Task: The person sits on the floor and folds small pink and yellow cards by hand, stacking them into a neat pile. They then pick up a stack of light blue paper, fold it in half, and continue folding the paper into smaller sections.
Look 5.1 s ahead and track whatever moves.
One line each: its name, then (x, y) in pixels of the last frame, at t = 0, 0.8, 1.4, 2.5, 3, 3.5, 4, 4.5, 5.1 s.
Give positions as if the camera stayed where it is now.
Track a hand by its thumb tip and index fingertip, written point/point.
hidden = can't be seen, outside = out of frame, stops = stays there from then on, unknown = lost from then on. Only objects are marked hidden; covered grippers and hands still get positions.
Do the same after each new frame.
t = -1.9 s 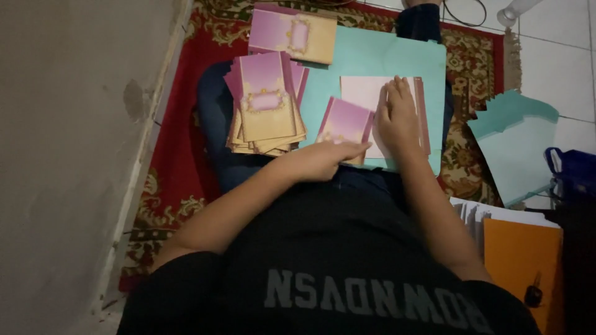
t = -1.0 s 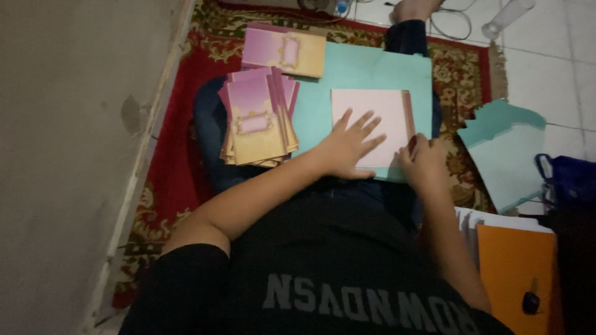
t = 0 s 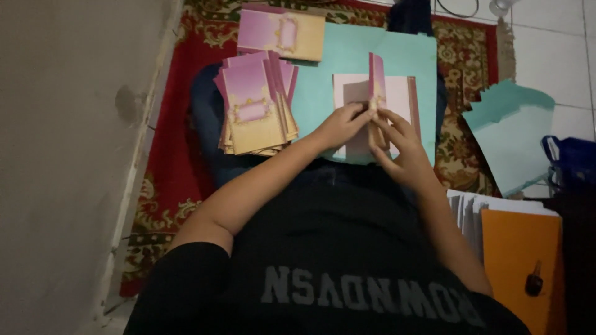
pink and yellow card: (371, 107) (349, 116) (348, 115) (352, 115) (349, 115) (347, 115) (348, 113) (349, 123) (286, 79)
left hand: (381, 110)/(369, 123) (366, 107)/(370, 85) (360, 105)/(359, 79) (362, 101)/(359, 75) (361, 101)/(357, 75) (363, 105)/(359, 79) (366, 94)/(358, 68) (369, 172)/(381, 131) (305, 130)/(327, 114)
right hand: (371, 145)/(370, 116) (376, 141)/(368, 117) (371, 132)/(366, 108) (368, 110)/(361, 84) (368, 102)/(361, 78) (369, 111)/(365, 86) (376, 134)/(374, 107) (390, 90)/(397, 78) (393, 140)/(429, 118)

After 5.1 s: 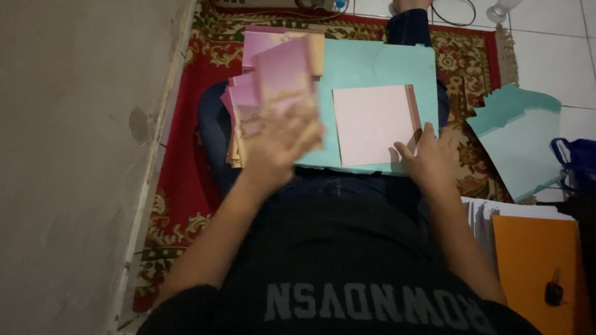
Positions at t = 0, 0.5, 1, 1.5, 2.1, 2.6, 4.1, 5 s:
pink and yellow card: (287, 93) (263, 115) stops
pink and yellow card: (376, 126) (376, 126) (379, 126) (379, 127) (359, 122) (348, 130) (353, 128) (349, 134)
left hand: (306, 141)/(327, 125) (303, 164)/(305, 140) (372, 175)/(395, 142) (386, 163)/(384, 139) (356, 111)/(347, 100) (369, 125)/(372, 103) (369, 115)/(367, 90) (362, 162)/(374, 150)
right hand: (394, 147)/(429, 125) (392, 148)/(429, 129) (403, 140)/(438, 126) (421, 135)/(424, 114) (380, 143)/(370, 133) (370, 143)/(369, 123) (376, 124)/(372, 99) (389, 128)/(386, 122)

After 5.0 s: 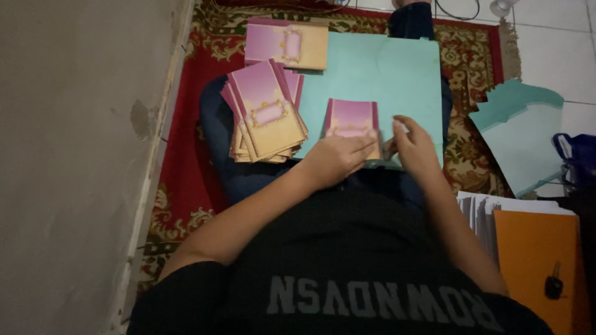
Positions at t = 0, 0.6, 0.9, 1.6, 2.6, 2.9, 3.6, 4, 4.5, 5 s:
pink and yellow card: (352, 129) (280, 110) (256, 118) hidden hidden hidden hidden hidden hidden hidden
pile of folded pink and yellow cards: (264, 113) (259, 114) (255, 115) (243, 131) (272, 137) (349, 129) (353, 111) (345, 117) (348, 112) (349, 113)
left hand: (365, 157)/(377, 145) (234, 107)/(217, 102) (251, 108)/(249, 111) (245, 139)/(225, 122) (259, 166)/(252, 136) (306, 133)/(328, 116) (317, 115)/(307, 91) (318, 122)/(326, 90) (319, 117)/(288, 90) (320, 116)/(291, 61)
right hand: (393, 124)/(389, 117) (298, 126)/(312, 93) (271, 147)/(280, 103) (280, 126)/(283, 104) (305, 136)/(320, 69) (364, 134)/(368, 116) (373, 127)/(388, 100) (377, 122)/(392, 97) (376, 122)/(410, 88) (382, 122)/(405, 82)

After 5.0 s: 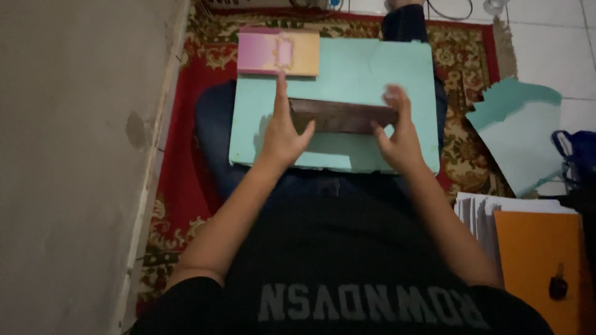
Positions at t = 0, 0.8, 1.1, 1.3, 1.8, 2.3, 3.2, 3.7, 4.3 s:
pile of folded pink and yellow cards: (343, 116) (344, 113) (338, 106) (340, 116) (348, 138) (353, 126) (285, 38) (276, 50) (341, 115)
neat stack of pink and yellow cards: (278, 52) (278, 52) (278, 52) (278, 52) (278, 52) (278, 52) (278, 52) (263, 75) hidden
left hand: (314, 121)/(281, 67) (315, 118)/(307, 85) (325, 115)/(297, 81) (323, 104)/(293, 74) (340, 135)/(318, 114) (318, 132)/(306, 107) (258, 36)/(242, 26) (247, 48)/(230, 22) (305, 133)/(298, 88)
right hand: (377, 125)/(397, 84) (373, 121)/(400, 78) (358, 117)/(386, 87) (365, 120)/(390, 85) (375, 117)/(386, 123) (379, 149)/(393, 115) (308, 45)/(321, 31) (299, 52)/(310, 35) (365, 130)/(378, 100)

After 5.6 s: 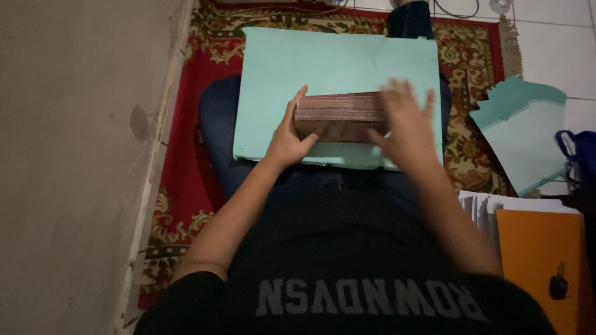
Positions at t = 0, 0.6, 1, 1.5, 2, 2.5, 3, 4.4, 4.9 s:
pile of folded pink and yellow cards: (343, 117) (350, 117) (349, 113) (347, 114) (345, 114) (345, 111) (460, 41) (499, 39) (499, 39)
stack of light blue paper: (520, 133) (520, 133) (520, 133) (520, 133) (520, 133) (520, 133) (520, 133) (520, 133) (529, 102)
left hand: (319, 135)/(307, 85) (321, 131)/(314, 85) (311, 126)/(313, 92) (318, 129)/(309, 88) (315, 130)/(311, 91) (315, 121)/(309, 100) outside (377, 65)/(375, 52) (368, 44)/(368, 31)
right hand: (370, 133)/(379, 88) (370, 127)/(380, 96) (371, 126)/(381, 100) (381, 130)/(378, 98) (370, 130)/(376, 104) (366, 123)/(380, 105) (476, 75)/(474, 64) (500, 97)/(491, 96) (522, 128)/(492, 137)

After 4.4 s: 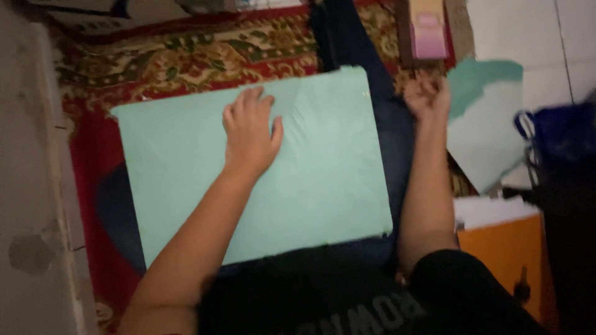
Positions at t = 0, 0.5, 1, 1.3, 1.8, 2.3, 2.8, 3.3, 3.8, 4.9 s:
stack of light blue paper: (486, 119) (467, 88) (482, 82) (478, 80) (490, 85) (497, 83) (468, 94) (288, 226) (273, 221) (253, 271)
left hand: (279, 118)/(272, 100) (259, 94)/(253, 77) (259, 93)/(254, 76) (261, 96)/(265, 86) (259, 95)/(266, 91) (259, 99)/(267, 93) (317, 147)/(337, 161) (221, 208)/(207, 178) (185, 232)/(176, 203) (196, 275)/(146, 249)
right hand: (438, 74)/(429, 75) (465, 119)/(438, 124) (484, 103)/(462, 112) (469, 104)/(452, 106) (482, 99)/(461, 103) (505, 83)/(489, 89) (535, 164)/(515, 119) (332, 230)/(340, 227) (371, 166)/(372, 153) (343, 212)/(349, 171)

